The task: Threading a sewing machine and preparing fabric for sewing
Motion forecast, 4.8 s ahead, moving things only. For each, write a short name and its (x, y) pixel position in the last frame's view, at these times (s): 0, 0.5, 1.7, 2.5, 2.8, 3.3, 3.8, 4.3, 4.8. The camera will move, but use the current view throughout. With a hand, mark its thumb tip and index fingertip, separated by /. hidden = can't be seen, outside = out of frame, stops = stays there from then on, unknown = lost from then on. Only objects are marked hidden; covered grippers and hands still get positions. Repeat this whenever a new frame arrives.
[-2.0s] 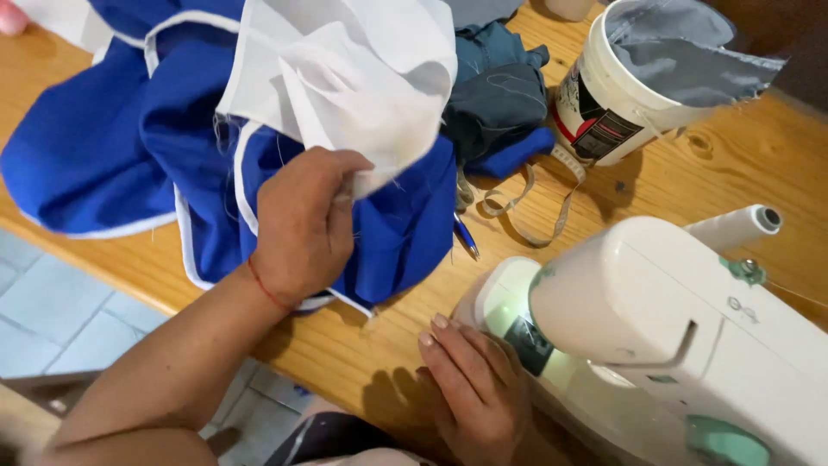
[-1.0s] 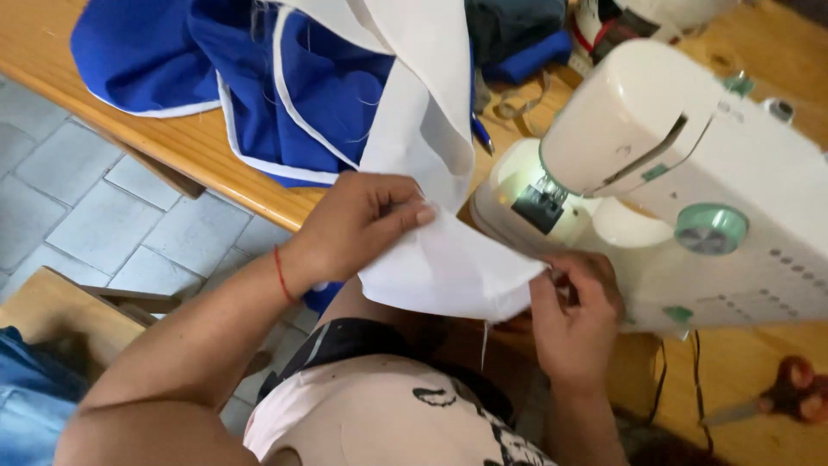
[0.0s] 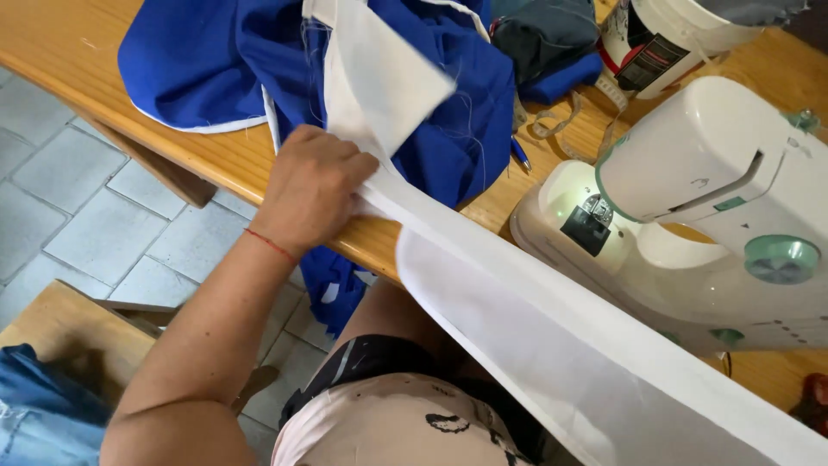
white fabric piece: (485, 272) (452, 214) (451, 188) (422, 221) (428, 227) (425, 222) (427, 234) (540, 260) (519, 257)
left hand: (355, 174)/(365, 174) (341, 46)/(348, 32) (614, 224)/(603, 177) (526, 281)/(534, 296) (535, 293)/(542, 293) (557, 330)/(565, 320) (521, 324)/(539, 298) (357, 192)/(374, 184) (209, 100)/(213, 94)

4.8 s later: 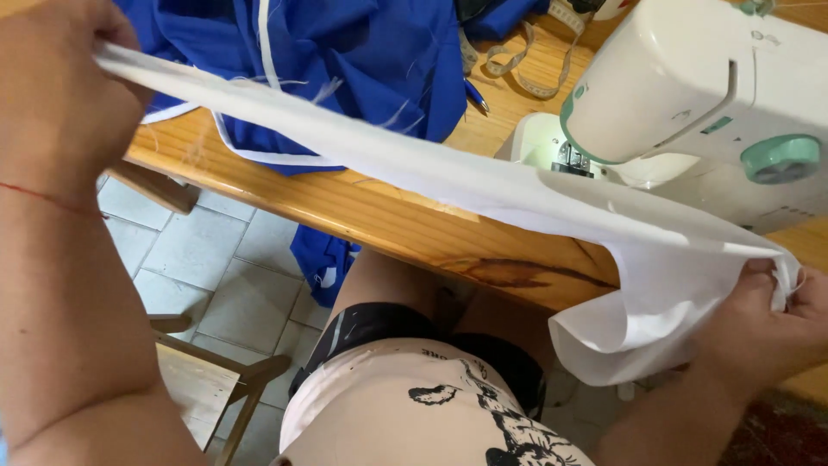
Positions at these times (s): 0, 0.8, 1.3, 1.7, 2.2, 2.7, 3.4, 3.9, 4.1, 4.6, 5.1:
white fabric piece: (479, 184) (543, 247) (533, 258) (528, 264) (539, 272) (531, 274) (521, 267) (521, 262) (518, 262) (518, 265) (492, 255)
left hand: (137, 71)/(137, 63) (585, 175)/(589, 175) (566, 203)/(557, 213) (559, 221)/(553, 225) (562, 235)/(555, 238) (550, 230)/(544, 234) (552, 224)/(544, 235) (543, 209)/(542, 219) (538, 210)/(538, 219) (552, 216)/(545, 227) (522, 191)/(519, 201)
right hand: (757, 272)/(757, 291) (588, 238)/(592, 195) (561, 240)/(575, 231) (544, 248)/(554, 235) (562, 240)/(565, 238) (560, 238)/(566, 238) (562, 242)/(560, 233) (558, 242)/(560, 239) (562, 246)/(553, 242) (549, 245)/(560, 246) (526, 244)/(535, 241)

